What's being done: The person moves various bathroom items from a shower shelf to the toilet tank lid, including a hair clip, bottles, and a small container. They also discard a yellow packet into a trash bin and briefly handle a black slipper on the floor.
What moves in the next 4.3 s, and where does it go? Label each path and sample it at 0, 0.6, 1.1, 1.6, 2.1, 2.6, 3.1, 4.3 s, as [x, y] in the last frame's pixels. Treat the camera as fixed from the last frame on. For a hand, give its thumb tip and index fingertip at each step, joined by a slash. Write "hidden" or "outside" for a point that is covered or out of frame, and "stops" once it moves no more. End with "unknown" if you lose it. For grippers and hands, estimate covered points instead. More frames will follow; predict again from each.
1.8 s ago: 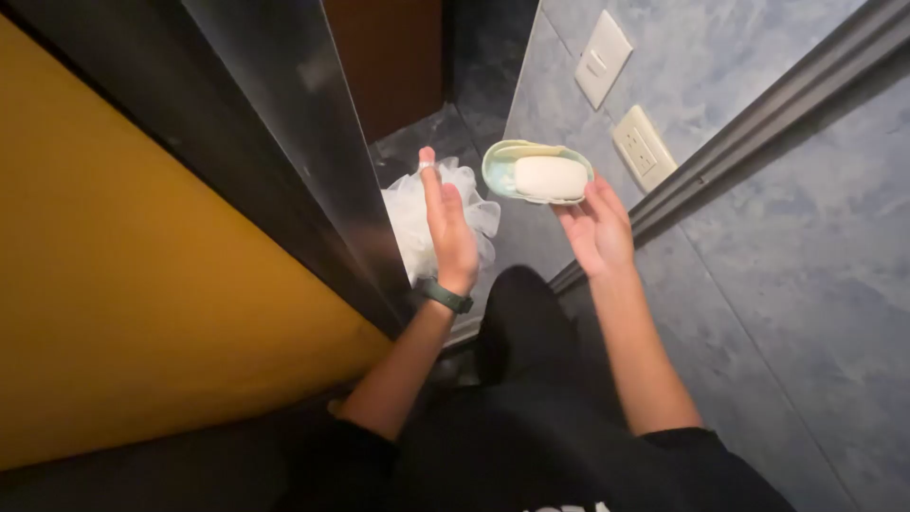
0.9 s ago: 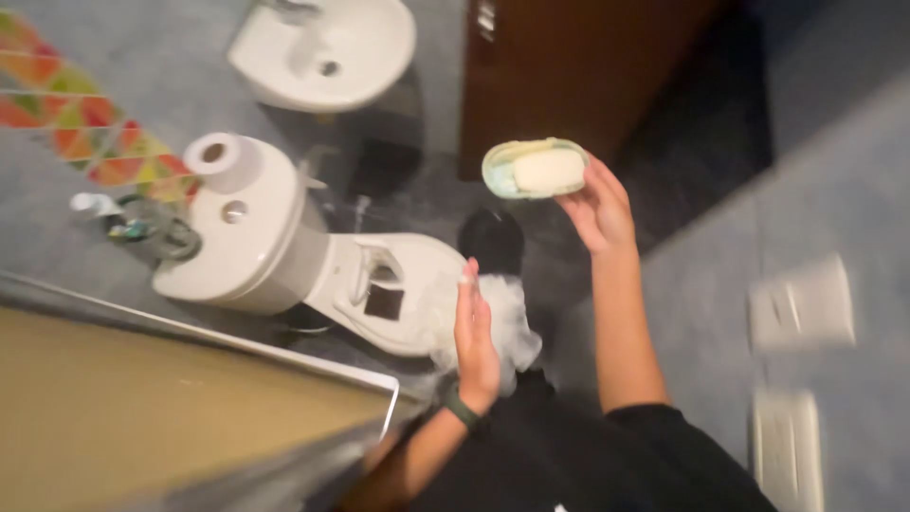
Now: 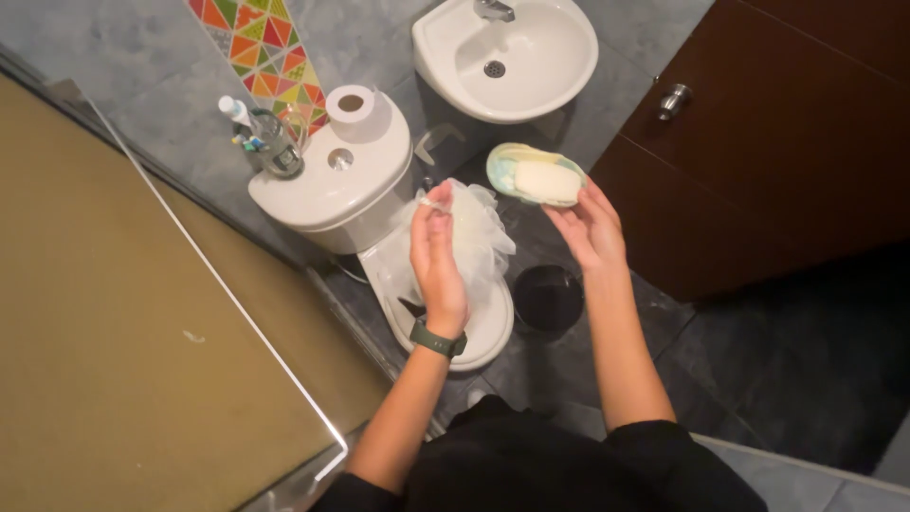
green soap dish with white soap bar: [536, 175] [512, 111] [499, 34] [467, 44] [457, 38] [450, 24] stops
white mesh bath sponge: [458, 245] [405, 233] [449, 84] [435, 51] [431, 35] [443, 33] [519, 31] [496, 57]
left hand: [435, 217]/[441, 190] [398, 174]/[406, 158] [414, 41]/[418, 37] [408, 2]/[413, 3] outside outside outside [432, 131]/[436, 120]
right hand: [582, 192]/[575, 170] [552, 132]/[547, 115] [516, 78]/[513, 50] [473, 85]/[474, 65] [449, 81]/[472, 70] [457, 73]/[465, 65] [537, 77]/[539, 62] [546, 82]/[511, 80]

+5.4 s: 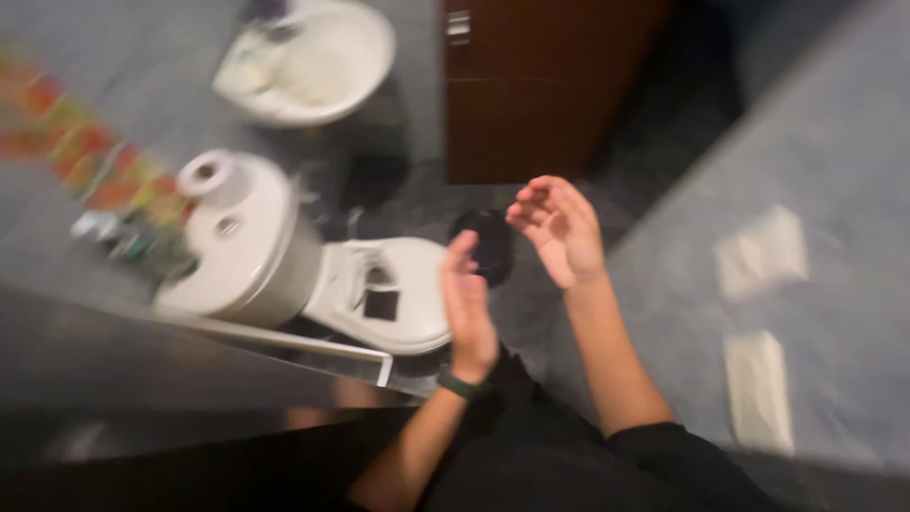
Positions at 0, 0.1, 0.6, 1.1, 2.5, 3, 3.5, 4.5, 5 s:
left hand: [473, 273]/[468, 237] [466, 275]/[466, 238] [507, 258]/[516, 221] [646, 349]/[675, 323] outside outside unknown
right hand: [561, 191]/[540, 185] [603, 216]/[583, 209] [753, 338]/[740, 302] outside outside unknown

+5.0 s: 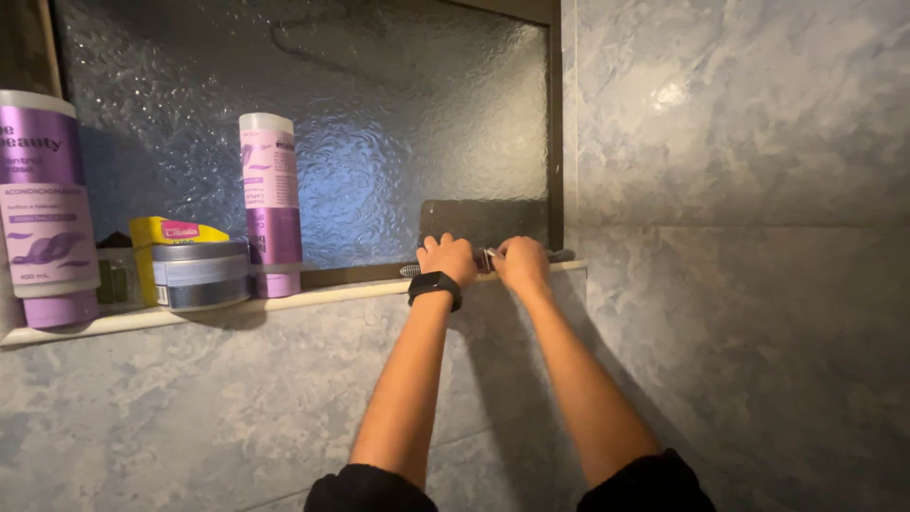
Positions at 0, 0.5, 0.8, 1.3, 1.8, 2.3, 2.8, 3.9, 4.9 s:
bunch of purple and gray razors: [485, 259] [529, 246] [516, 431] outside outside outside outside hidden hidden
left hand: [472, 259]/[467, 253] [495, 249]/[496, 233] [485, 425]/[496, 412] outside outside outside outside unknown
right hand: [492, 255]/[498, 253] [542, 246]/[542, 243] [538, 415]/[537, 409] outside outside outside outside unknown

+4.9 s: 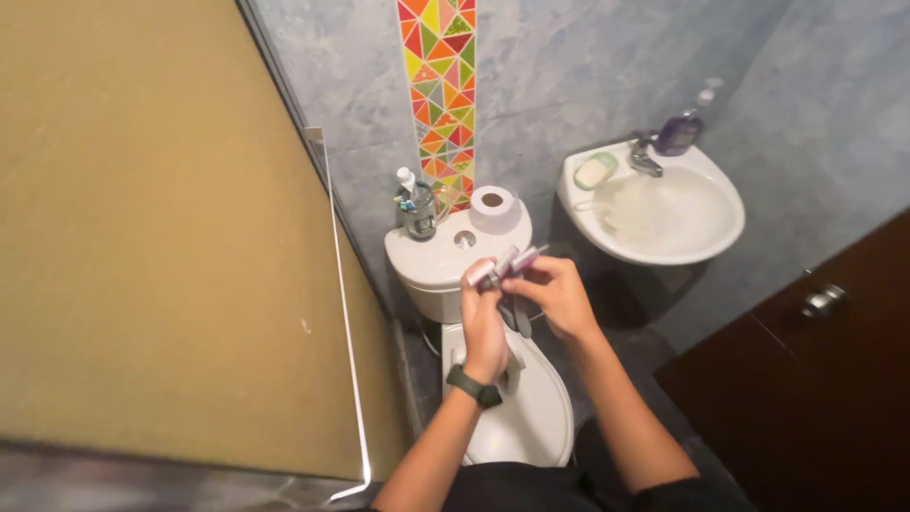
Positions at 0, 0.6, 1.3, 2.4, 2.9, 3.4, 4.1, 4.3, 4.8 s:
bunch of purple and gray razors: [505, 270] [436, 172] [414, 175] [417, 189] stops
left hand: [496, 288]/[489, 262] [429, 182]/[424, 167] [406, 188]/[405, 178] [413, 204]/[409, 186] [415, 219]/[409, 199] [464, 299]/[454, 284] [551, 405]/[549, 385] [560, 457]/[564, 427] outside
right hand: [509, 286]/[507, 275] [439, 181]/[437, 174] [413, 184]/[413, 178] [419, 208]/[417, 185] [419, 216]/[422, 186] [483, 277]/[486, 254] [593, 367]/[606, 348] [629, 417]/[649, 406] outside

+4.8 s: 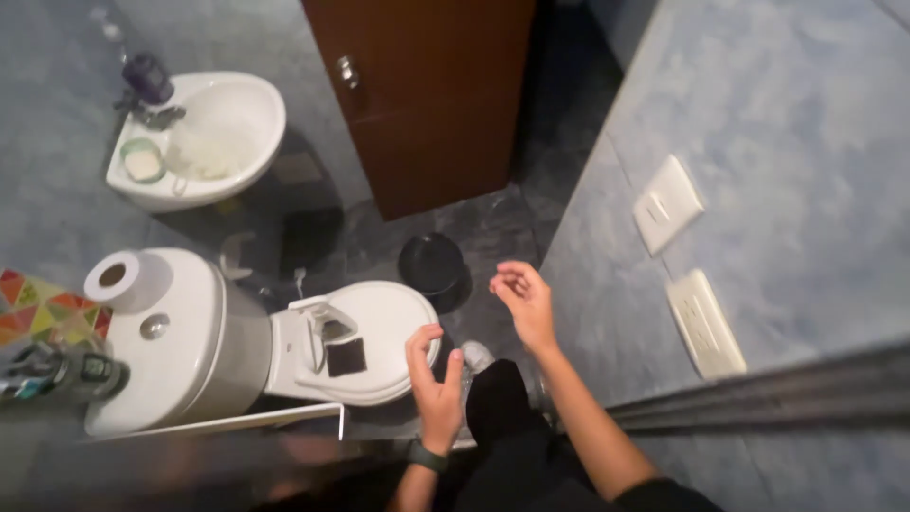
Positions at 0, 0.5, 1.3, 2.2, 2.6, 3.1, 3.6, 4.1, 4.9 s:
left hand: [455, 351]/[436, 329] [486, 373]/[473, 348] [601, 347]/[603, 331] outside outside unknown
right hand: [497, 283]/[500, 268] [589, 357]/[593, 341] [702, 454]/[719, 438] outside outside unknown

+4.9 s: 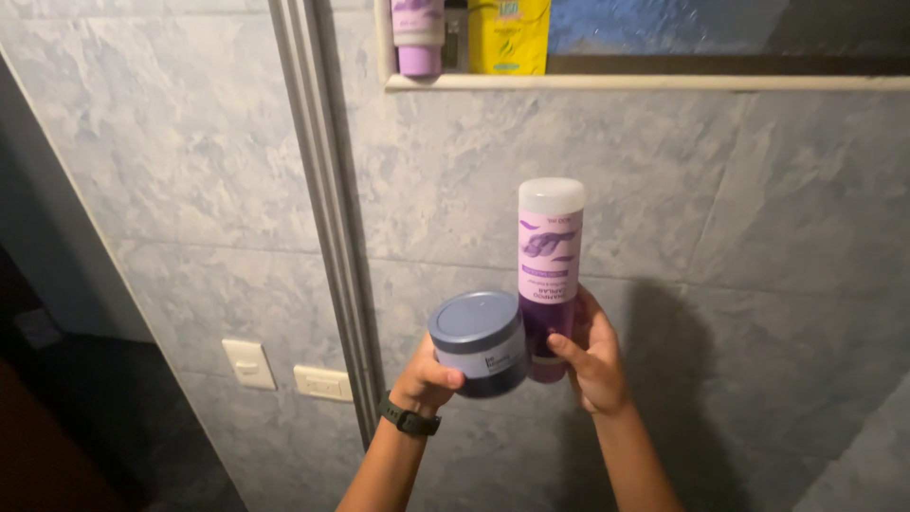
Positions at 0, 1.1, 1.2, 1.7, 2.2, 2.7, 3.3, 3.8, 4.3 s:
round blue-lidded jar: [479, 343] [276, 483] [262, 483] [183, 501] outside outside outside outside outside
pink and purple shampoo bottle: [549, 277] [415, 360] [400, 359] [323, 349] [232, 376] outside outside outside outside
left hand: [464, 376]/[487, 304] [320, 503]/[246, 451] [311, 496]/[231, 451] [243, 483]/[126, 498] [203, 498]/outside outside outside outside outside
right hand: [550, 337]/[562, 282] [406, 427]/[390, 387] [396, 424]/[379, 373] [324, 407]/[307, 367] [242, 425]/[220, 389] [5, 481]/outside outside outside outside

